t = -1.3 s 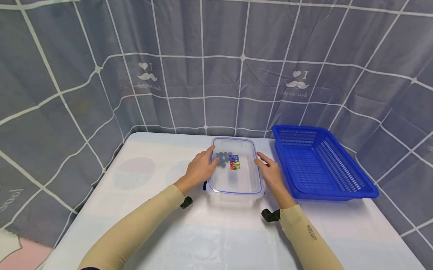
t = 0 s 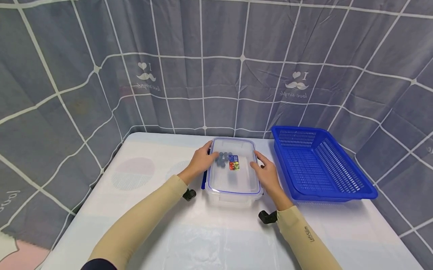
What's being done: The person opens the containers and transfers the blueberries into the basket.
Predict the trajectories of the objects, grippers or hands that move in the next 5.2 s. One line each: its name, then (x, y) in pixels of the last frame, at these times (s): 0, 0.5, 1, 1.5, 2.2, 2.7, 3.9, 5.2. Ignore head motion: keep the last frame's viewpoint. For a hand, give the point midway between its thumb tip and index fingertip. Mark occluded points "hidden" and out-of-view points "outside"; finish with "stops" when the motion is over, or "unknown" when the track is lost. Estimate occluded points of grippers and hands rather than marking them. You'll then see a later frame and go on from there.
clear plastic lid with blue seal and label: (234, 166) (234, 165) (234, 165) (234, 165) (234, 163) (234, 163) (225, 145) (168, 139)
left hand: (213, 146) (213, 143) (214, 143) (212, 146) (213, 143) (210, 149) (199, 129) (145, 127)
right hand: (251, 156) (251, 156) (250, 156) (251, 155) (253, 151) (253, 152) (247, 133) (186, 126)

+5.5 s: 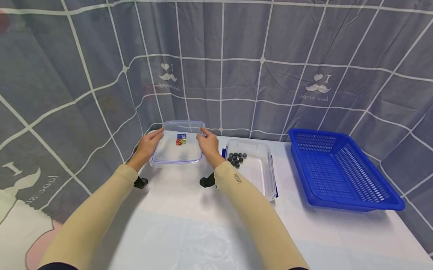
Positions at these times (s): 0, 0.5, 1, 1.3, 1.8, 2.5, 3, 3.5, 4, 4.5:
clear plastic lid with blue seal and label: (181, 142) (179, 149) (179, 157) (178, 161) (180, 165) stops
left hand: (160, 131) (160, 137) (163, 145) (163, 148) (166, 150) (182, 141) (204, 143) (219, 144) (228, 146) (228, 150)
right hand: (198, 131) (196, 138) (196, 148) (195, 152) (195, 151) (200, 141) (215, 136) (229, 133) (240, 134) (244, 135)

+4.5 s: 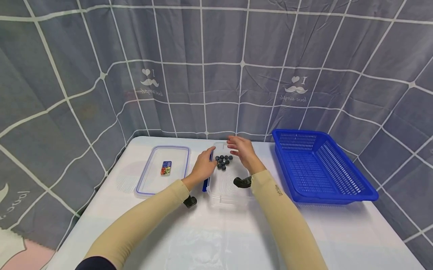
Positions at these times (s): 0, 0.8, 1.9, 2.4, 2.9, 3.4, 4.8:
blueberry: (227, 162) (227, 162) (227, 162) (228, 161) (228, 161) (227, 159) (240, 130)
right hand: (228, 137) (226, 144) (226, 157) (226, 160) (225, 161) (225, 158) (238, 131)

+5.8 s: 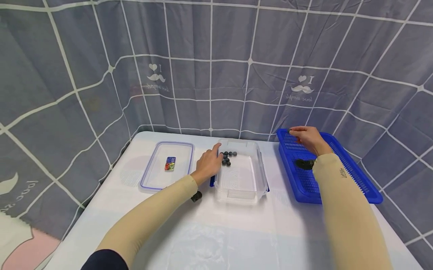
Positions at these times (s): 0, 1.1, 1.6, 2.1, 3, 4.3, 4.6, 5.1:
blueberry: (290, 133) (295, 162) stops
right hand: (287, 131) (300, 145) (288, 135) (272, 128) (238, 132) (226, 152) (230, 151) (232, 153)

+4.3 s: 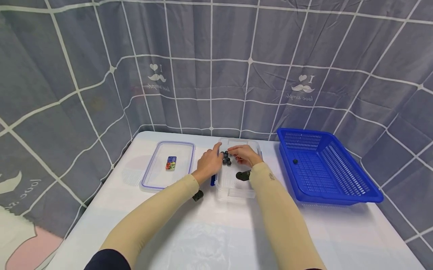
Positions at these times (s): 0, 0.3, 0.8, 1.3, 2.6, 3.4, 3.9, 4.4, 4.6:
blueberry: (236, 153) (236, 153) (234, 153) (234, 154) (233, 156) (234, 153) (229, 145) (232, 137) (238, 132)
right hand: (226, 152) (231, 150) (232, 153) (233, 153) (231, 155) (231, 152) (226, 145) (229, 135) (235, 130)

